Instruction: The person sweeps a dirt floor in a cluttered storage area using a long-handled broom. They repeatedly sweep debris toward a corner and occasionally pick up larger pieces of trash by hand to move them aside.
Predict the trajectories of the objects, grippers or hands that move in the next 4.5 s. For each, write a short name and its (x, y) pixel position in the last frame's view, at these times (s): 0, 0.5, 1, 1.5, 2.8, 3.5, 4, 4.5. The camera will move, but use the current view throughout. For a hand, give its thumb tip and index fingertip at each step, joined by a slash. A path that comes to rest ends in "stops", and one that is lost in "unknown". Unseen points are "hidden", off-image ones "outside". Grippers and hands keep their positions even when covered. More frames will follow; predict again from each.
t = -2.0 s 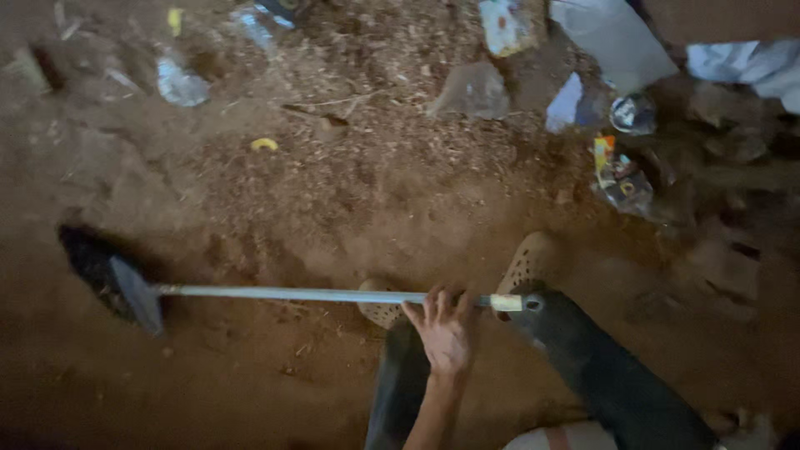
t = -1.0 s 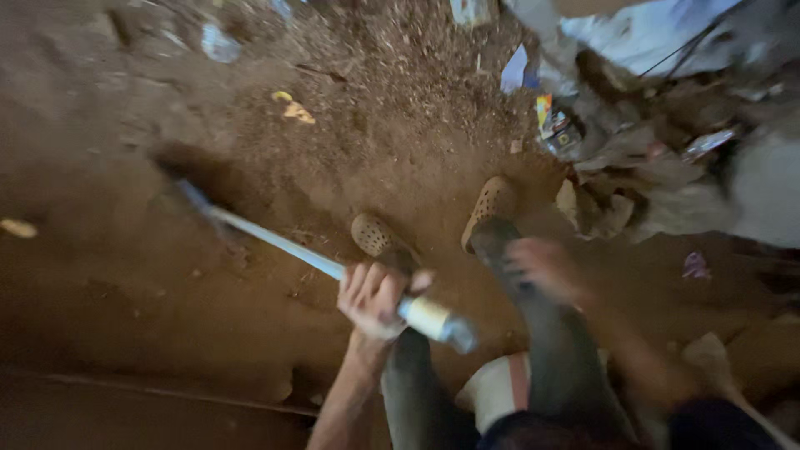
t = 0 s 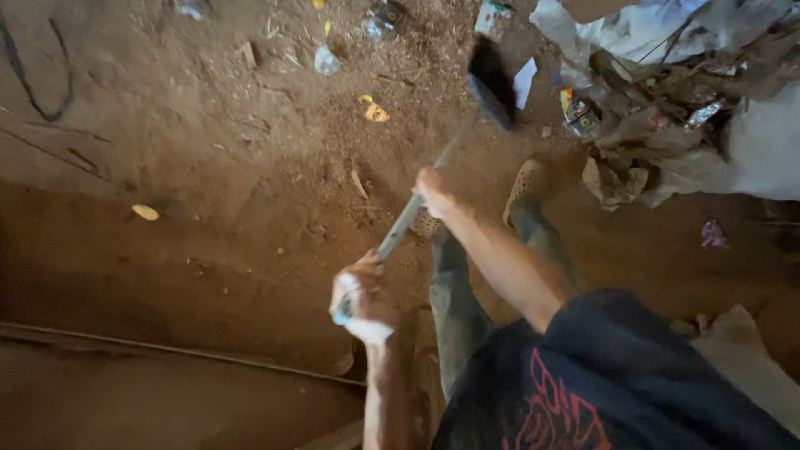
long-handled blue broom: (431, 177) (303, 270) (443, 232) (344, 311) (428, 411) (460, 316) (595, 264) (452, 232)
left hand: (354, 278)/(375, 275) (306, 449)/(317, 447) (371, 306)/(377, 297) outside outside (449, 405)/(450, 391) (586, 367)/(579, 349) (447, 317)/(444, 304)
right hand: (428, 170)/(425, 174) (305, 263)/(310, 263) (436, 207)/(435, 209) (332, 284)/(334, 289) (405, 391)/(407, 388) (438, 306)/(439, 311) (538, 247)/(537, 252) (421, 215)/(431, 221)

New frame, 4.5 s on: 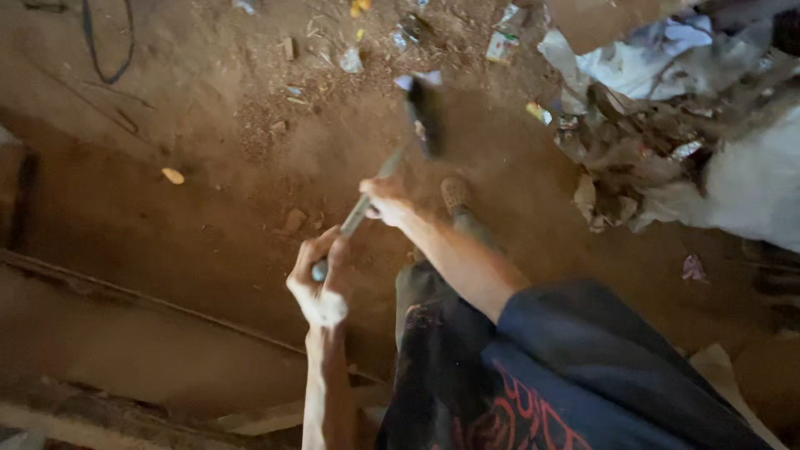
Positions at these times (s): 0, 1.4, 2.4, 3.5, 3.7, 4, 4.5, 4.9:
long-handled blue broom: (375, 190) (247, 190) (204, 123) (258, 133) (261, 139) (252, 137) (241, 128) (239, 132)
white paper scrap: (419, 80) (419, 80) (419, 80) (419, 80) (419, 80) (419, 80) (265, 79) hidden
yellow-edged snack wrapper: (502, 48) (502, 48) (502, 48) (502, 48) (502, 48) (317, 127) (277, 89) (246, 117)
crushed clear plastic cup: (510, 18) (510, 18) (510, 18) (319, 14) (307, 103) (301, 118) (248, 88) (202, 115)
black foil packet: (410, 31) (410, 31) (410, 31) (410, 31) (410, 31) (410, 31) (410, 31) (237, 95)
left hand: (339, 242)/(341, 233) (197, 292)/(210, 291) (321, 191)/(332, 200) (332, 146)/(338, 149) (328, 151)/(335, 154) (319, 155)/(326, 158) (312, 149)/(320, 151) (309, 153)/(315, 155)
right hand: (366, 185)/(372, 190) (264, 206)/(272, 207) (311, 128)/(314, 117) (329, 30)/(326, 11) (325, 110)/(314, 81) (318, 125)/(315, 112) (268, 87)/(263, 66) (237, 115)/(214, 91)

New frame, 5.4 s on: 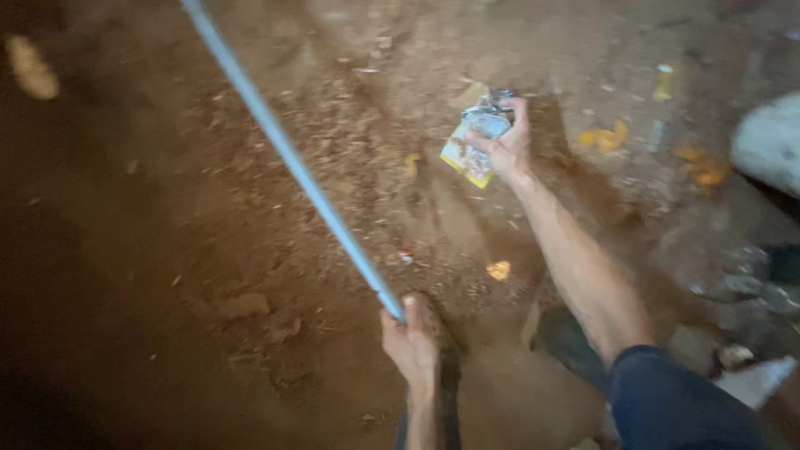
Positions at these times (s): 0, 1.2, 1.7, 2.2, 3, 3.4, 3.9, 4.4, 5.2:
long-handled blue broom: (278, 138) (598, 312) (544, 177) (541, 162) (528, 182) (542, 177) (542, 179) (526, 173) outside
orange peel: (704, 166) (704, 166) (704, 166) (761, 185) (699, 66) (732, 60) outside (743, 76) outside
curled orange peel: (605, 136) (605, 136) (605, 136) (605, 136) (704, 65) (733, 60) outside (714, 109) outside
left hand: (414, 294)/(418, 304) outside (724, 372)/(691, 372) (719, 333)/(688, 325) (730, 324)/(698, 322) (725, 316)/(696, 313) (708, 311)/(680, 309) (695, 295)/(656, 282) outside
right hand: (465, 134)/(499, 101) outside (789, 308)/(786, 301) (763, 178)/(784, 179) (716, 80)/(755, 37) (758, 66)/outside outside (760, 80)/(782, 60) outside

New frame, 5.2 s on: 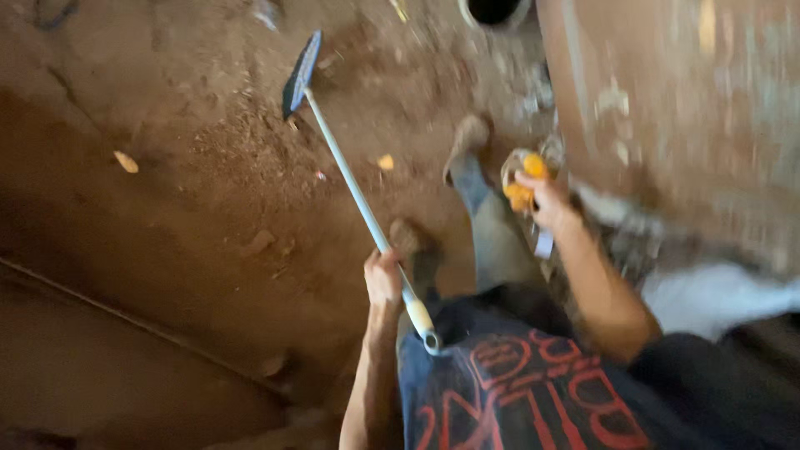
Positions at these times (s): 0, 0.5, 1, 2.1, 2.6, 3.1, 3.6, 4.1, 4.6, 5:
long-handled blue broom: (354, 190) (498, 245) (606, 265) (303, 279) (377, 304) (254, 312) (470, 171) (301, 221) (371, 222) (419, 196)
orange peel: (534, 166) (682, 271) hidden hidden hidden hidden hidden hidden hidden hidden
curled orange peel: (519, 195) (672, 271) hidden hidden hidden hidden hidden hidden hidden hidden
red and silver wrapper: (520, 162) (679, 230) outside hidden hidden hidden hidden hidden hidden hidden
left hand: (391, 248)/(400, 257) (497, 296)/(494, 306) (630, 325)/(612, 323) (223, 424)/(287, 410) (262, 436)/(307, 432) outside (402, 234)/(425, 235) (299, 411)/(335, 406) (329, 333)/(357, 327) (363, 335)/(387, 348)
right hand: (516, 168)/(515, 166) (686, 231)/(669, 227) (583, 235)/(578, 254) (299, 270)/(301, 274) (385, 260)/(388, 261) (258, 306)/(264, 303) (445, 167)/(447, 169) (311, 230)/(322, 226) (371, 200)/(371, 201) (415, 186)/(418, 187)

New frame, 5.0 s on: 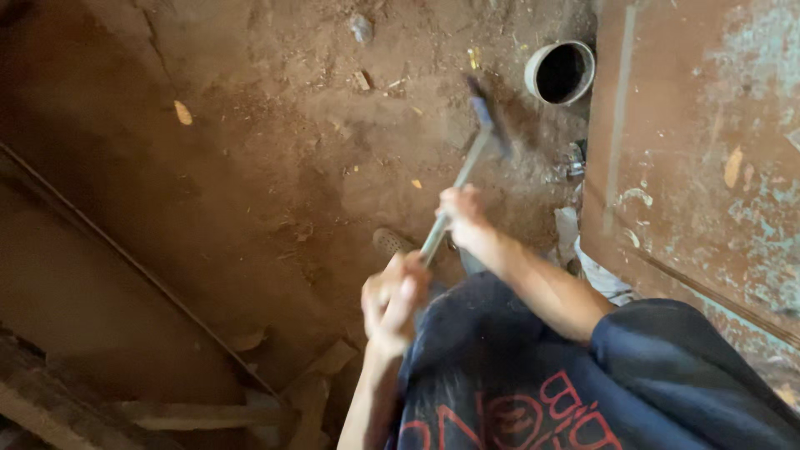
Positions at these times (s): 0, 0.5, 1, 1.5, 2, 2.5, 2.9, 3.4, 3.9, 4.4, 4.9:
long-handled blue broom: (455, 194) (398, 173) (413, 165) (416, 200) (406, 221) (327, 270) (473, 208) (494, 187) (469, 170) (397, 165) (499, 113)
left hand: (410, 276)/(415, 297) (382, 316)/(394, 324) (410, 263)/(422, 277) (372, 310)/(384, 312) (356, 254)/(371, 259) (356, 384)/(357, 382) (367, 305)/(371, 298) (382, 333)/(388, 334) (387, 270)/(387, 271) (478, 314)/(452, 270) (504, 196)/(495, 185)
right hand: (441, 190)/(443, 192) (396, 185)/(402, 183) (410, 175)/(413, 179) (422, 193)/(423, 194) (391, 224)/(395, 222) (319, 276)/(330, 272) (514, 251)/(512, 244) (563, 252)/(565, 246) (531, 235)/(534, 229) (455, 220)/(456, 227) (482, 142)/(483, 147)

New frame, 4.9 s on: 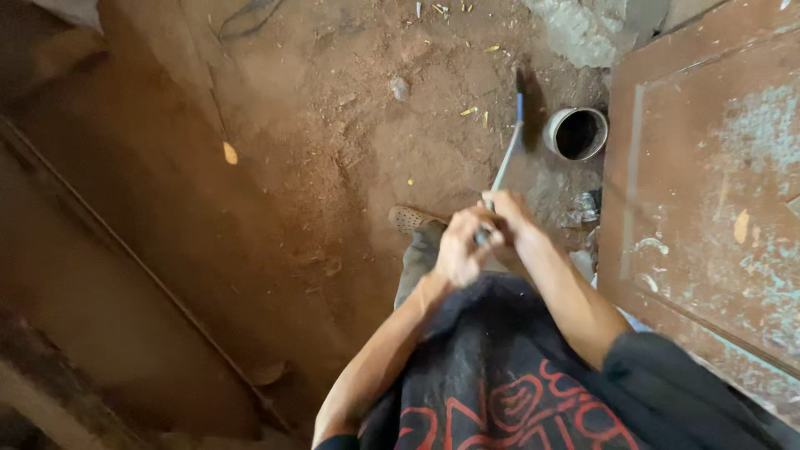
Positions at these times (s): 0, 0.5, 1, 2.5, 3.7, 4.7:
long-handled blue broom: (500, 175) (369, 116) (461, 92) (429, 19) (281, 103) (276, 151)
left hand: (501, 240)/(493, 231) (331, 151)/(352, 173) (424, 140)/(396, 141) (399, 54)/(402, 58) (295, 147)/(298, 156) (267, 198)/(295, 214)
right hand: (487, 200)/(488, 204) (352, 152)/(355, 156) (460, 109)/(463, 109) (433, 58)/(434, 58) (304, 143)/(308, 139) (312, 186)/(317, 178)

